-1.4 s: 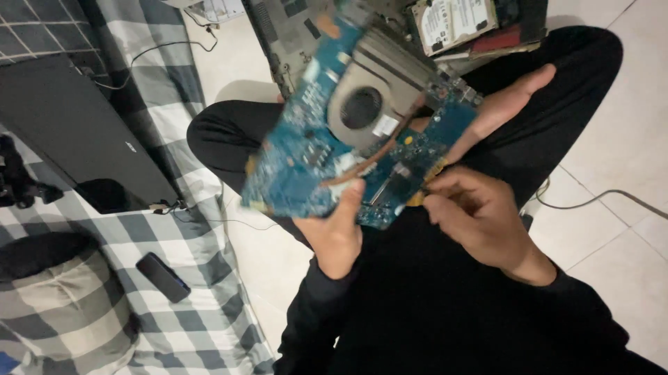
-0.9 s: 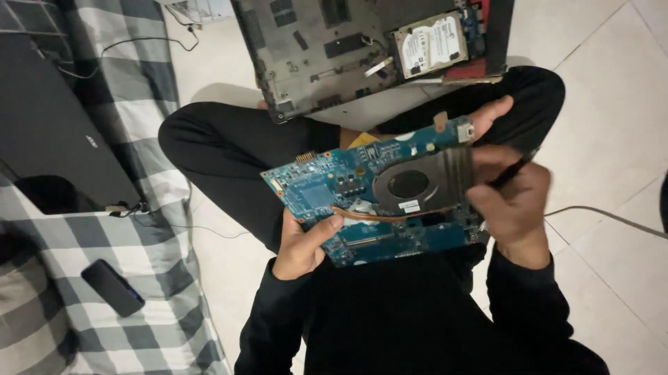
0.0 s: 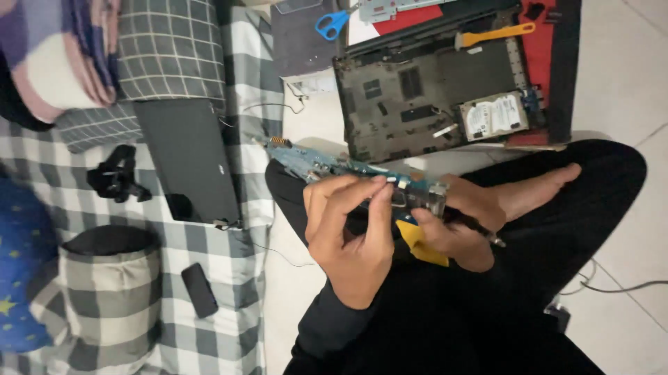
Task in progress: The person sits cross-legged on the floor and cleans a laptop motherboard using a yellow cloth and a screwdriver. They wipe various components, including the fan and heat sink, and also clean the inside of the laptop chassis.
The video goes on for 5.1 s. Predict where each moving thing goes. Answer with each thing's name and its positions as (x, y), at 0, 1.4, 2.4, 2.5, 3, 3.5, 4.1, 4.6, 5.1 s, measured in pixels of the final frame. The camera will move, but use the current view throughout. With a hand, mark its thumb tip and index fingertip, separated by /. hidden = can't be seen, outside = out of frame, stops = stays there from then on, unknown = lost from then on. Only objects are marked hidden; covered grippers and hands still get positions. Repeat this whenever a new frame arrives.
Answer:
blue laptop motherboard with fan: (360, 175) (365, 183) (367, 193) (368, 193) (369, 199) (368, 203) (386, 235) (411, 220) (384, 178)
black screwdriver: (472, 224) (484, 251) (494, 264) (495, 265) (501, 268) (500, 274) (486, 281) (495, 211) (501, 159)
left hand: (389, 184)/(384, 182) (410, 205)/(410, 220) (405, 218)/(411, 219) (407, 219)/(409, 222) (410, 228)/(410, 235) (407, 228)/(401, 236) (395, 251)/(395, 239) (371, 223)/(368, 218) (319, 175)/(322, 184)
right hand: (415, 205)/(422, 202) (415, 221)/(429, 214) (424, 232)/(430, 217) (425, 232)/(432, 217) (425, 236)/(433, 215) (423, 238)/(429, 218) (420, 252)/(418, 237) (458, 238)/(453, 196) (457, 159)/(460, 132)

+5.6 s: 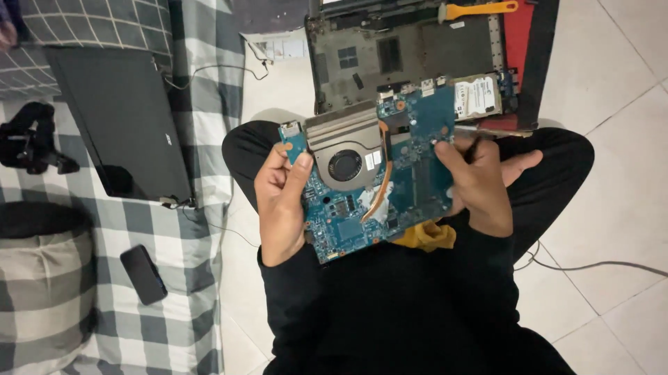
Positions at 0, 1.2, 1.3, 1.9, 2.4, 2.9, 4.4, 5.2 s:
blue laptop motherboard with fan: (376, 172) (396, 181) (397, 182) (400, 179) stops
left hand: (303, 153)/(301, 161) (331, 173)/(332, 158) (330, 178)/(329, 159) (317, 162)/(313, 150) (352, 184)/(348, 193) (348, 187)/(352, 170) (369, 180)/(350, 158) (346, 172)/(337, 177)
right hand: (441, 142)/(436, 153) (473, 151)/(476, 173) (474, 150)/(478, 173) (475, 146)/(480, 179) (475, 143)/(483, 183) (481, 145)/(487, 179) (482, 151)/(489, 176) (481, 150)/(480, 169)

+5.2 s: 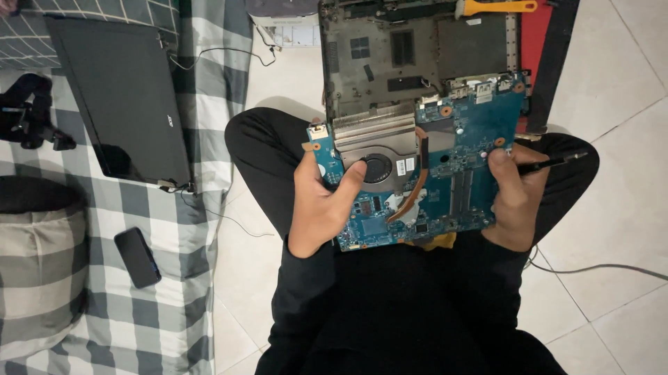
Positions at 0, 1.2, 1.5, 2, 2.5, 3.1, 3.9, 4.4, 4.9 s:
left hand: (359, 161)/(348, 167) (362, 167)/(355, 167) (360, 165)/(349, 173) (366, 179)/(336, 190) (382, 176)/(346, 161) (385, 170)/(347, 141) (369, 168)/(357, 165) (373, 179)/(333, 185) (379, 177)/(347, 163)
right hand: (497, 148)/(494, 168) (500, 150)/(489, 162) (499, 149)/(494, 173) (505, 147)/(493, 160) (503, 151)/(504, 169) (497, 154)/(491, 173) (502, 157)/(501, 178) (502, 158)/(507, 183) (505, 158)/(502, 173)

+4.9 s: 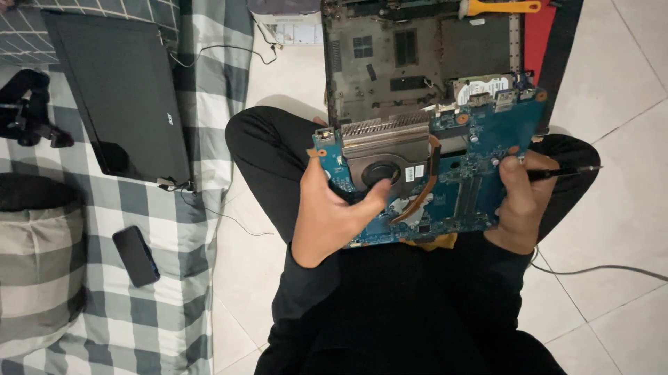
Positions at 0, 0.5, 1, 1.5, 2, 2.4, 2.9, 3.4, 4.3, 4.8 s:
blue laptop motherboard with fan: (423, 174) (422, 173) (423, 170) (420, 174) (420, 174) (421, 175) (422, 174) (415, 167) (397, 149) (403, 149)
black screwdriver: (555, 173) (554, 171) (556, 170) (548, 171) (548, 172) (549, 173) (550, 171) (506, 175) (430, 181) (432, 176)
left hand: (384, 176)/(351, 162) (379, 177)/(338, 179) (387, 173)/(352, 158) (375, 176)/(325, 190) (377, 176)/(334, 182) (376, 177)/(319, 191) (378, 176)/(323, 190) (376, 169)/(352, 158) (374, 163)/(362, 161) (381, 164)/(374, 141)
right hand: (508, 158)/(505, 173) (505, 156)/(497, 161) (505, 155)/(511, 181) (481, 172)/(491, 165) (488, 167)/(495, 160) (489, 168)/(503, 163) (489, 166)/(492, 161) (480, 147)/(487, 120) (434, 192)/(437, 179) (436, 182)/(430, 170)

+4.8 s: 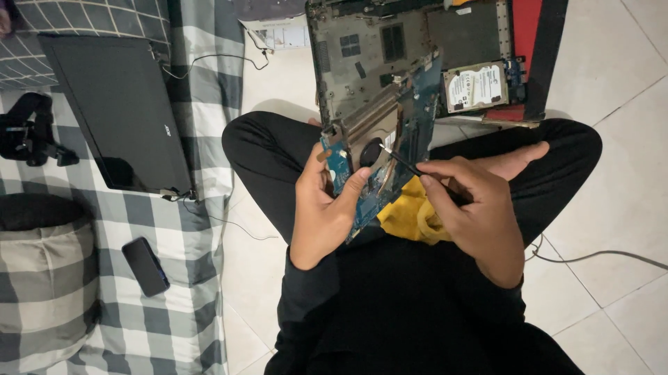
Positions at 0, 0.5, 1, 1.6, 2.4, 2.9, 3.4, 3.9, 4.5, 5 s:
blue laptop motherboard with fan: (386, 149) (387, 149) (390, 153) (388, 147) (396, 156) (406, 161) (407, 163) (407, 160) (414, 190) (447, 171)
black screwdriver: (420, 173) (423, 180) (429, 189) (452, 198) (551, 108) hidden hidden hidden hidden hidden
left hand: (366, 165)/(358, 142) (368, 166)/(358, 171) (367, 167)/(370, 151) (366, 160)/(365, 138) (340, 162)/(330, 157) (342, 166)/(328, 121) (335, 177)/(326, 128) (355, 175)/(330, 126) (367, 186)/(359, 181) (331, 124)/(342, 122)
right hand: (424, 179)/(417, 167) (429, 193)/(425, 172) (430, 193)/(429, 183) (452, 198)/(451, 191) (528, 145)/(504, 141) (493, 143)/(486, 164) (496, 147)/(482, 156) (495, 147)/(482, 158) (468, 188)/(463, 197) (498, 168)/(493, 157)

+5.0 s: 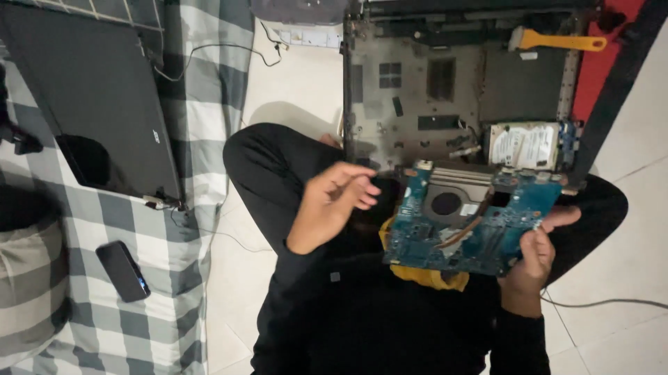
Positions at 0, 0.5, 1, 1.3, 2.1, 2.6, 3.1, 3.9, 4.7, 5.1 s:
blue laptop motherboard with fan: (470, 221) (482, 204) (488, 206) (492, 212) (492, 212) (491, 207) (487, 209) (471, 193) stops
tiny screw: hidden hidden hidden hidden hidden (247, 7) (254, 5) (331, 139) hidden hidden
left hand: (364, 179)/(375, 174) outside outside outside outside (253, 14)/(247, 2) (255, 11)/(248, 1) (329, 140)/(324, 137) (351, 199)/(344, 202) (275, 62)/(274, 58)
right hand: (527, 233)/(521, 215) (541, 218)/(538, 196) (538, 214)/(542, 200) (512, 219)/(541, 216) (515, 213)/(539, 200) (507, 210)/(531, 205) (533, 225)/(543, 202) (523, 214)/(522, 209) (519, 212)/(529, 199) (516, 210)/(526, 196)

